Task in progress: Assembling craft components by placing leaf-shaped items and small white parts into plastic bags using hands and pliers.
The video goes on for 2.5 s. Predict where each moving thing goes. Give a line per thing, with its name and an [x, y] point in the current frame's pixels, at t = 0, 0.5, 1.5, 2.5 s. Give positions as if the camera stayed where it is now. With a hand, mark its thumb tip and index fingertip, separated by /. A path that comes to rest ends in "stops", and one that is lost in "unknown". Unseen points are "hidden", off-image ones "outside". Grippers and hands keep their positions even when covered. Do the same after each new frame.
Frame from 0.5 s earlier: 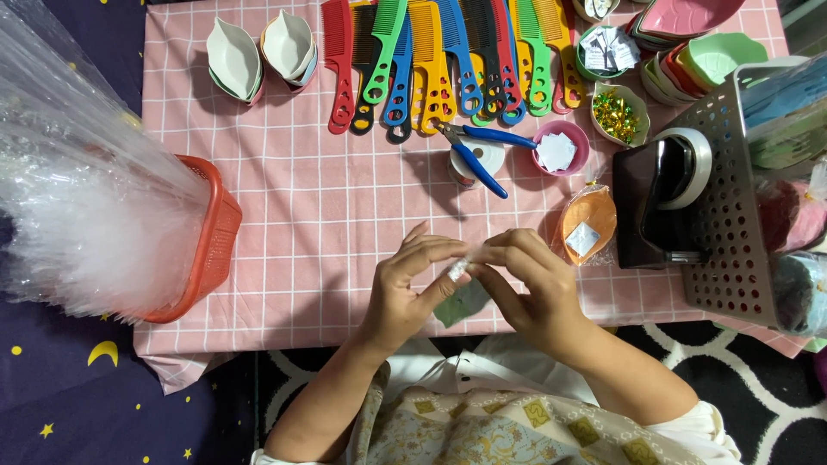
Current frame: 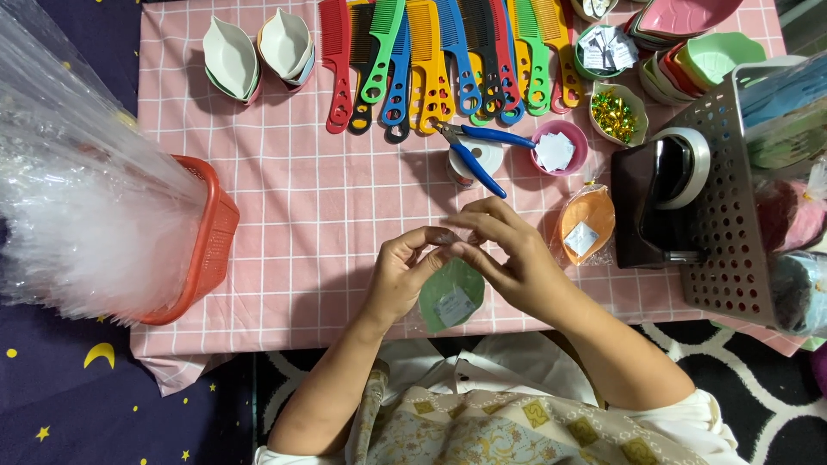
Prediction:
green leaf-shaped dish in clear plastic bag: [452, 292] [454, 281] [452, 242] [499, 246]
left hand: [458, 248]/[462, 242] [465, 247]/[462, 234] [438, 190]/[441, 199] [383, 161]/[384, 146]
right hand: [453, 243]/[444, 219] [455, 227]/[453, 229] [439, 253]/[457, 204] [481, 260]/[508, 212]

